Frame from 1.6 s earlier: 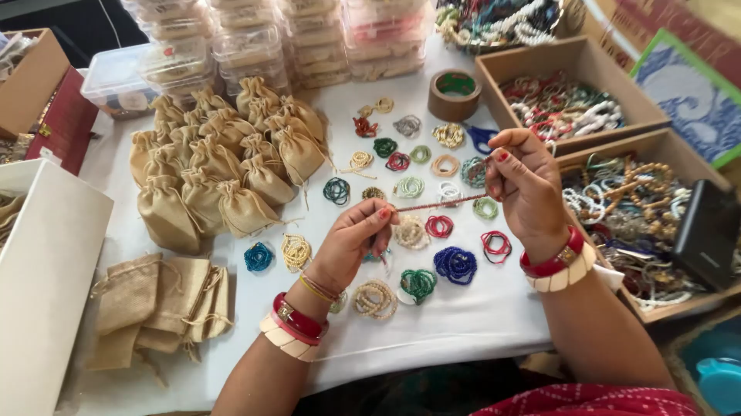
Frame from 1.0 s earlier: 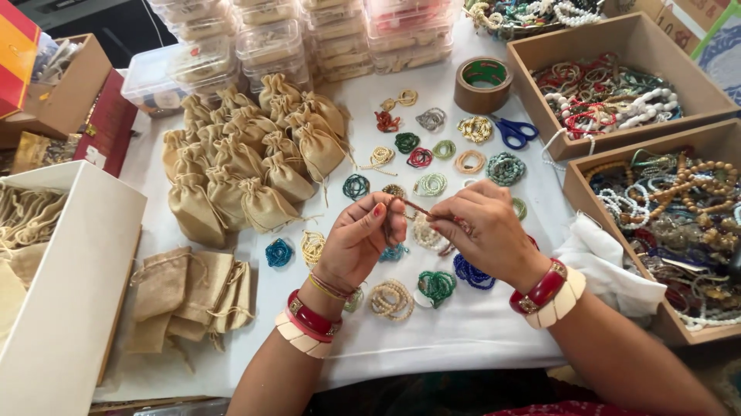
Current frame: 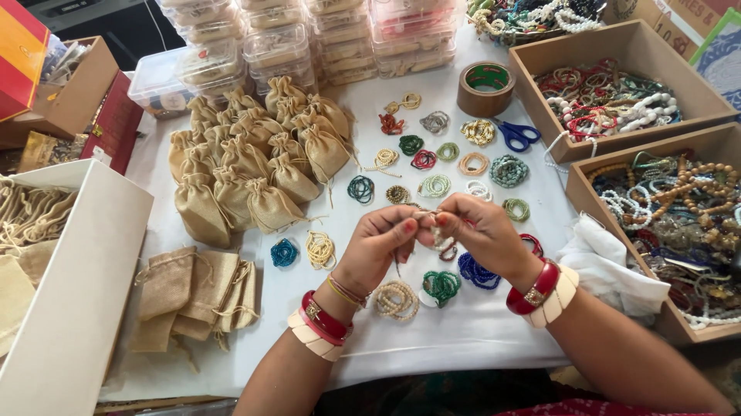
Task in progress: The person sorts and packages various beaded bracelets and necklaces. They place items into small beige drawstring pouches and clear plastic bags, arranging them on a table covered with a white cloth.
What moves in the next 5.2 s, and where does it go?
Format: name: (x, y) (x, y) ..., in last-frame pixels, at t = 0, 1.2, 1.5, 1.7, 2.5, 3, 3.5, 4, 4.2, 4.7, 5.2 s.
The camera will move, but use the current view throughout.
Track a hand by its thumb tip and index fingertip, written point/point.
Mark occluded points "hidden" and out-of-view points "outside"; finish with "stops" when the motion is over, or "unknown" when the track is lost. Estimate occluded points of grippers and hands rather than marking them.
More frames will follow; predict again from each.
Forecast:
brown bead strand: (426, 217) (416, 200) (430, 208) (425, 215) (395, 209) (431, 220) (425, 232) (424, 238) (424, 233) (538, 198) (528, 193)
left hand: (411, 222)/(426, 220) (406, 219)/(419, 193) (423, 233)/(427, 204) (423, 234)/(425, 212) (397, 214)/(402, 202) (430, 234)/(433, 217) (423, 241)/(424, 229) (426, 241)/(413, 226) (432, 244)/(415, 218) (404, 217)/(386, 190) (398, 221)/(378, 192)
right hand: (442, 216)/(441, 221) (429, 229)/(426, 215) (434, 234)/(433, 230) (435, 229)/(437, 219) (413, 252)/(407, 244) (447, 215)/(438, 205) (433, 240)/(422, 210) (436, 239)/(423, 222) (436, 234)/(428, 224) (537, 187)/(537, 181) (528, 200)/(528, 196)

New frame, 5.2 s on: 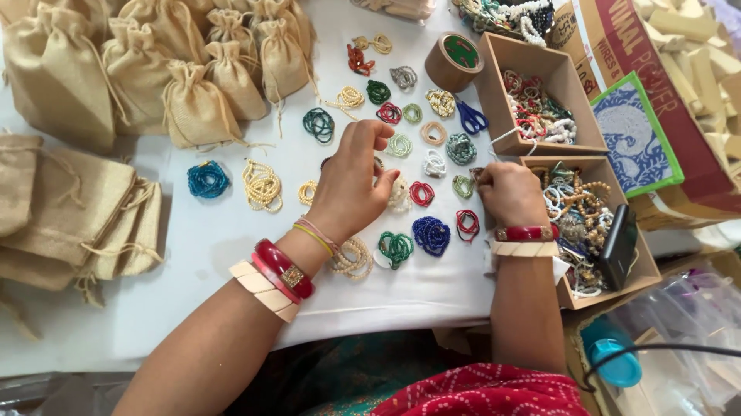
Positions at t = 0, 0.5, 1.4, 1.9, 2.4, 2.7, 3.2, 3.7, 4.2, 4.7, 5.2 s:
brown bead strand: (477, 176) (476, 186) (494, 180) stops
white bead strand: (514, 135) (514, 135) (514, 135) (509, 140) (529, 119) (544, 129) (440, 175) (440, 176) (376, 153) (415, 150) (419, 151)
left hand: (396, 174)/(388, 134) (394, 174)/(385, 133) (394, 170)/(387, 131) (397, 173)/(392, 135) (401, 175)/(395, 138) (417, 164)/(419, 135) (434, 168)/(460, 184) (456, 205)/(461, 174) (375, 119)/(386, 126) (420, 158)/(431, 166) (424, 158)/(428, 147)
right hand: (486, 182)/(486, 179) (477, 188)/(473, 175) (509, 165)/(504, 158) (506, 158)/(507, 138) (535, 113)/(540, 111) (593, 120)/(608, 118) (520, 138)/(520, 128) (489, 167)/(490, 160) (409, 184)/(413, 162) (457, 142)/(447, 150) (442, 159)/(442, 157)

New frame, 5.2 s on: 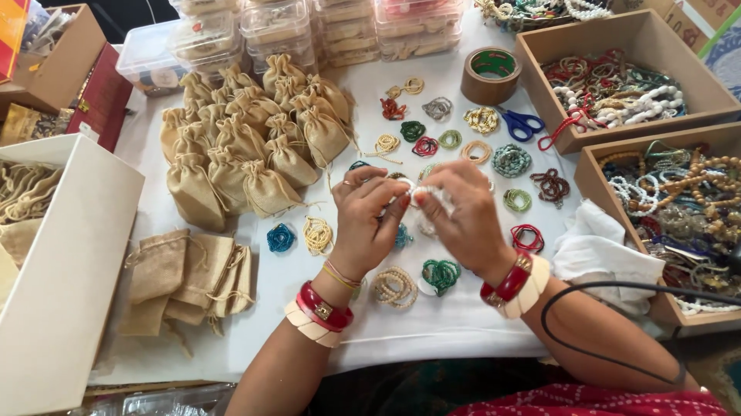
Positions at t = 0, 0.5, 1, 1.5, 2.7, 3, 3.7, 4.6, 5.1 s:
white bead strand: (411, 191) (385, 174) (398, 203) (400, 207) (330, 150) stops
left hand: (407, 198)/(408, 188) (387, 186)/(394, 169) (402, 207)/(395, 211) (410, 204)/(403, 212) (298, 174)/(277, 168) (289, 173)/(267, 163) (283, 177)/(259, 167) (4, 372)/outside outside
right hand: (415, 197)/(421, 194) (405, 203)/(408, 195) (404, 216)/(405, 189) (409, 219)/(412, 209) (374, 128)/(375, 125) (399, 113)/(395, 103) (484, 126)/(478, 123) unknown

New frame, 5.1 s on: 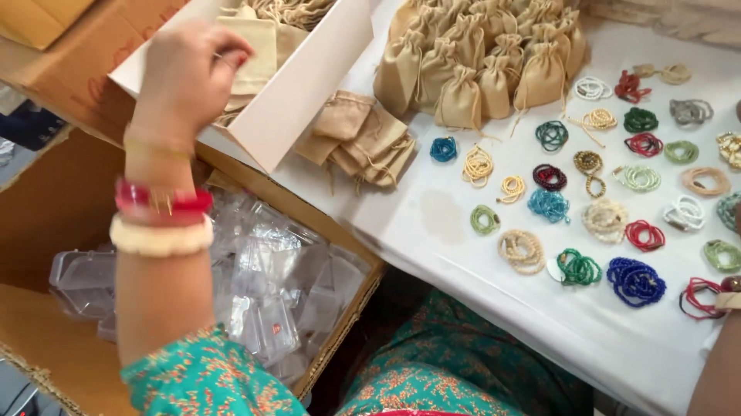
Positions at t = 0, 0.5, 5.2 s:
white box of beige pouches: (261, 64) (284, 40) (221, 251)
left hand: (250, 66)/(251, 65) (297, 100)/(308, 74) (341, 25)/(337, 20)

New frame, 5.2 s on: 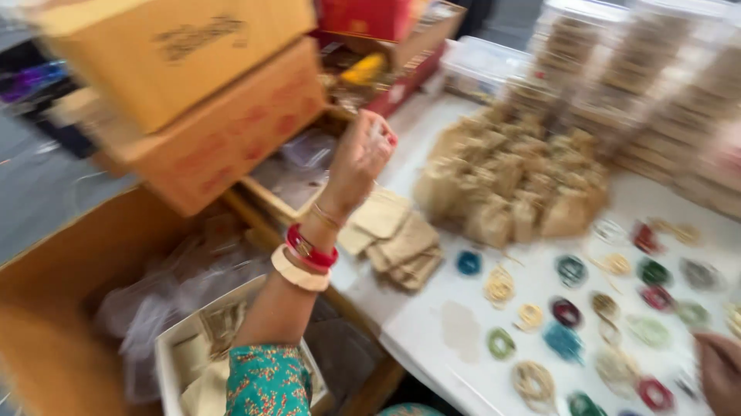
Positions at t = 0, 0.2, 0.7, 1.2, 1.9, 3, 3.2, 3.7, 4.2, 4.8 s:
small clear plastic bag: (375, 139) (547, 235) (610, 320) (636, 321) (628, 320) (602, 317) (606, 303) (603, 322) (614, 331) (617, 340)
coiled red bead bracelet: (655, 394) (655, 394) (655, 394) (655, 394) (655, 394) (655, 394) (655, 394) (655, 394) (643, 375) (632, 334)
left hand: (390, 142)/(386, 137) (541, 240)/(558, 242) (624, 331)/(629, 302) (618, 314)/(617, 305) (621, 338)/(640, 303) (611, 344)/(628, 310) (614, 330)/(629, 290) (613, 347)/(630, 315) (616, 359)/(643, 308) (623, 372)/(647, 316)

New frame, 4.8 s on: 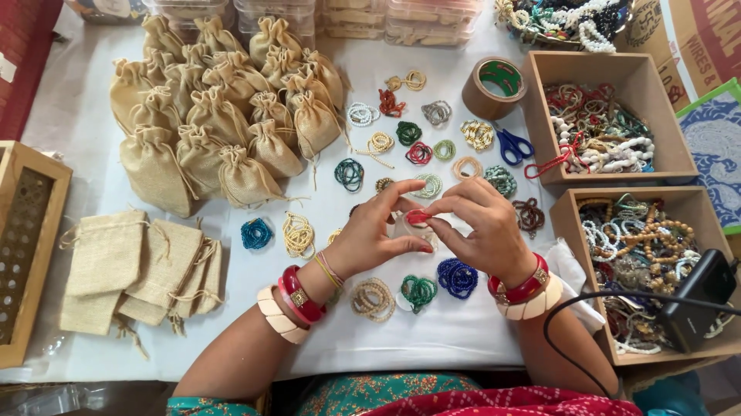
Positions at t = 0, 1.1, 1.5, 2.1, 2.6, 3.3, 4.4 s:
small clear plastic bag: (412, 225) (423, 219) (424, 216) (424, 218) (422, 210) (433, 183) (464, 182)
coiled red bead bracelet: (418, 217) (423, 223) (427, 219) (425, 225) (425, 214) (439, 189) (492, 186)
flat beige drawstring pouch: (106, 252) (106, 252) (106, 252) (106, 252) (106, 252) (100, 247) (409, 190)
left hand: (428, 250)/(423, 184) (410, 207)/(406, 205) (420, 216)/(415, 204) (419, 221)/(413, 203) (413, 214)/(413, 204) (123, 244)/(93, 246) (400, 199)/(402, 157)
right hand: (434, 220)/(434, 208) (435, 210)/(438, 203) (438, 204)/(438, 198) (434, 208)/(434, 199) (436, 199)/(438, 195) (449, 177)/(450, 175) (480, 177)/(483, 172)

